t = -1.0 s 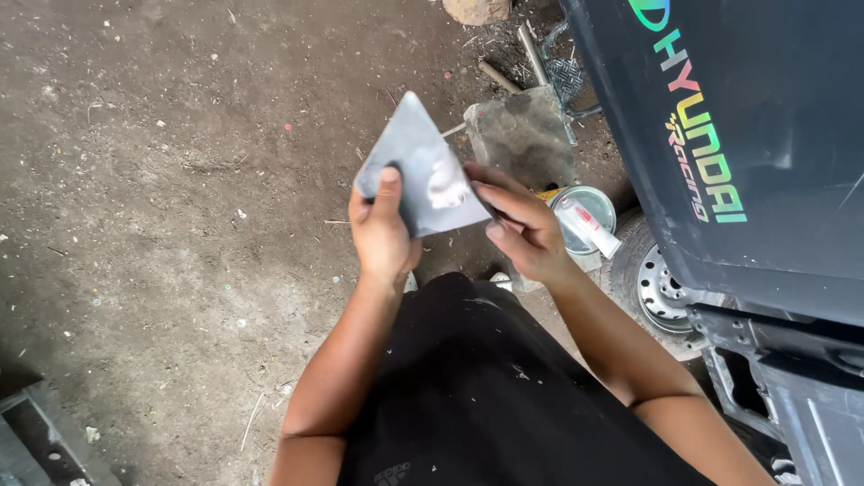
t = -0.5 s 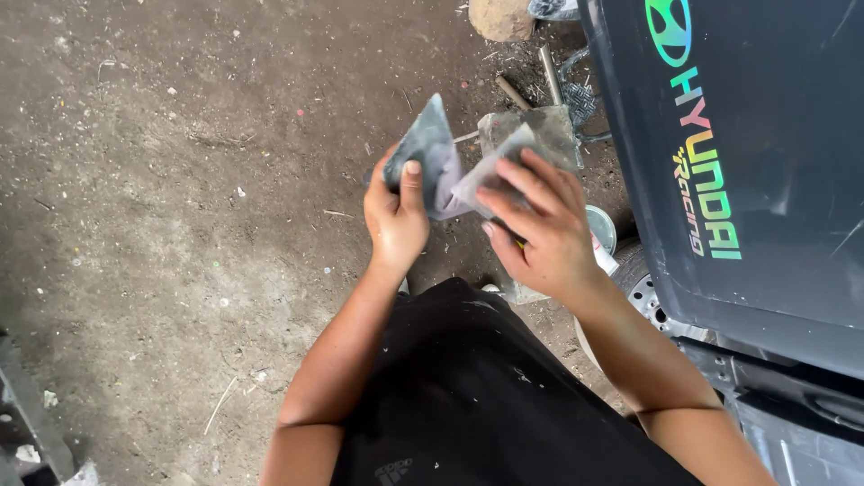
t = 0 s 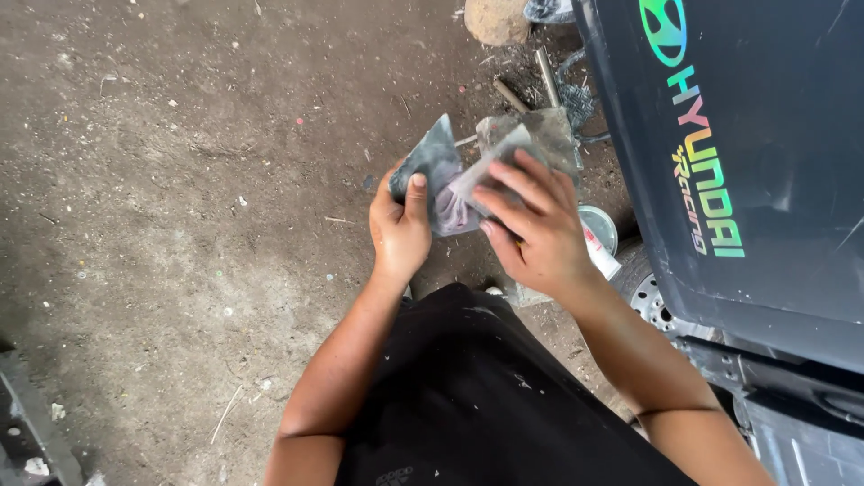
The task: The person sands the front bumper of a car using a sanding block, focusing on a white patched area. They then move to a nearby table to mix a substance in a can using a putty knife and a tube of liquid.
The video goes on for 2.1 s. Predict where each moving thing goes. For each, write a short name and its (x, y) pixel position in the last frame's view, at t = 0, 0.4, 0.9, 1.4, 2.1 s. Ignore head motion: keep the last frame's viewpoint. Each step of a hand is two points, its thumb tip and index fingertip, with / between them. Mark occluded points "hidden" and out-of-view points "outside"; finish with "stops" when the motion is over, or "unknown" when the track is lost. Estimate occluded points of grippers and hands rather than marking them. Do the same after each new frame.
metal putty spreader with pink filler: (432, 175) (434, 170) (440, 172) (411, 146) (421, 158)
gray metal putty scraper: (494, 171) (490, 187) (525, 180) (467, 208) (493, 178)
left hand: (417, 178)/(411, 163) (420, 172)/(419, 159) (410, 179)/(406, 164) (404, 181)/(390, 148) (407, 168)/(397, 149)
right hand: (480, 228)/(471, 202) (482, 237)/(471, 208) (509, 211)/(507, 170) (468, 255)/(454, 234) (483, 228)/(470, 202)

